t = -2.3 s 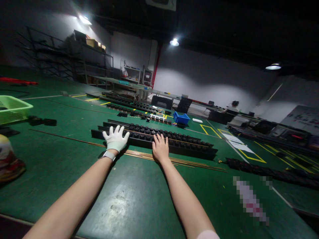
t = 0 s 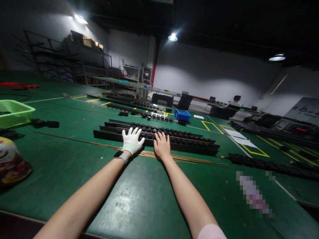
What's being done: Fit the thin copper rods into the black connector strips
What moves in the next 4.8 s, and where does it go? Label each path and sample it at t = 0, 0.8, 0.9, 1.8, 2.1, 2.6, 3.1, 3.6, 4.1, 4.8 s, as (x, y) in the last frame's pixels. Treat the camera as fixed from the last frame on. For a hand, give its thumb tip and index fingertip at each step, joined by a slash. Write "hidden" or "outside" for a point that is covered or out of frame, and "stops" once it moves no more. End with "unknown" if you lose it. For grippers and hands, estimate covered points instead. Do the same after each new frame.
thin copper rod: hidden hidden hidden hidden hidden hidden (156, 146) (148, 133) (142, 131) (144, 132)
left hand: (144, 138)/(142, 129) (143, 138)/(142, 130) (143, 138)/(142, 130) (143, 138)/(142, 129) (143, 138)/(141, 129) (142, 136)/(140, 128) (153, 147)/(158, 145) (130, 133)/(133, 126) (120, 133)/(117, 123) (130, 133)/(130, 126)
right hand: (155, 140)/(155, 133) (145, 136)/(148, 131) (147, 136)/(149, 131) (161, 139)/(158, 133) (174, 148)/(170, 147) (178, 156)/(179, 157) (162, 147)/(161, 147) (159, 138)/(152, 134) (154, 135)/(147, 132) (152, 135)/(146, 133)

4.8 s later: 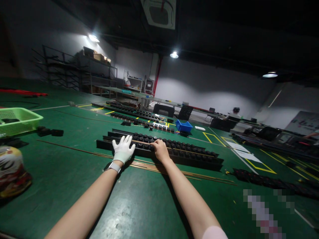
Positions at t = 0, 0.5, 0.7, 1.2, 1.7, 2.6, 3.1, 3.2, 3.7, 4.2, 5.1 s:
left hand: (134, 145)/(134, 137) (134, 144)/(134, 136) (133, 145)/(134, 137) (133, 144)/(133, 136) (134, 144)/(133, 136) (134, 145)/(133, 136) (132, 144)/(131, 136) (130, 142)/(128, 135) (128, 142)/(127, 136) (134, 144)/(133, 137) (136, 146)/(137, 139)
right hand: (155, 147)/(150, 145) (154, 152)/(150, 144) (158, 149)/(159, 142) (158, 149)/(161, 144) (158, 150)/(161, 143) (149, 148)/(152, 142) (148, 148)/(151, 143) (148, 148)/(151, 143) (148, 149)/(151, 143) (149, 149)/(151, 143) (141, 147)/(146, 142)

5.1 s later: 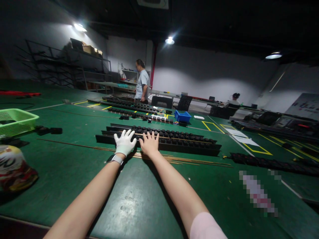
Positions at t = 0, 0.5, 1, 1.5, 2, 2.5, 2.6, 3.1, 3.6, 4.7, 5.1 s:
thin copper rod: hidden hidden hidden hidden hidden hidden hidden (158, 158) (164, 152) (163, 137) (164, 138)
right hand: (139, 139)/(144, 133) (137, 137)/(141, 133) (145, 138)/(147, 134) (153, 140)/(152, 134) (169, 154)/(169, 155) (160, 154)/(162, 155) (161, 154)/(162, 155) (161, 156)/(161, 157) (179, 151)/(179, 152) (195, 142)/(187, 138) (192, 143)/(184, 140)

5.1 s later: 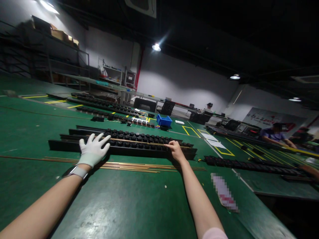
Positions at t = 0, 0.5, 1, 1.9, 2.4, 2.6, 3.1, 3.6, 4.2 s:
right hand: (171, 148)/(163, 145) (171, 148)/(163, 144) (172, 149)/(165, 145) (149, 149)/(150, 141) (150, 148)/(150, 141) (154, 148)/(155, 140) (157, 147)/(157, 142) (156, 148)/(157, 141) (162, 148)/(163, 143)

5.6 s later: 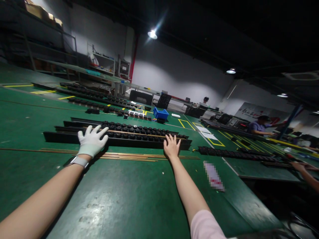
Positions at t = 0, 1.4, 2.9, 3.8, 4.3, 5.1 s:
left hand: (107, 135)/(108, 127) (107, 135)/(108, 127) (107, 135)/(107, 128) (119, 142)/(123, 139) (126, 154)/(128, 155) (126, 153)/(127, 154)
right hand: (166, 140)/(166, 135) (172, 139)/(174, 134) (171, 141)/(170, 136) (154, 157)/(153, 155) (156, 156)/(156, 157) (156, 156)/(156, 157)

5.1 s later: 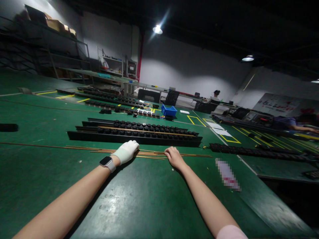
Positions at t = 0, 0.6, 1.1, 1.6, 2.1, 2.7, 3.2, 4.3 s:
thin copper rod: hidden (149, 151) (150, 152) (149, 144) (143, 136) (146, 132) stops
left hand: (136, 150)/(137, 151) (133, 147)/(136, 148) (137, 150)/(139, 150) (134, 144)/(136, 144) (128, 135)/(130, 134) (127, 135)/(130, 126) (128, 137)/(129, 128) (122, 134)/(117, 125)
right hand: (166, 153)/(165, 154) (165, 153)/(164, 153) (166, 152)/(165, 154) (168, 146)/(168, 148) (182, 139)/(183, 145) (178, 134)/(179, 139) (178, 135)/(179, 140) (179, 138)/(179, 138)

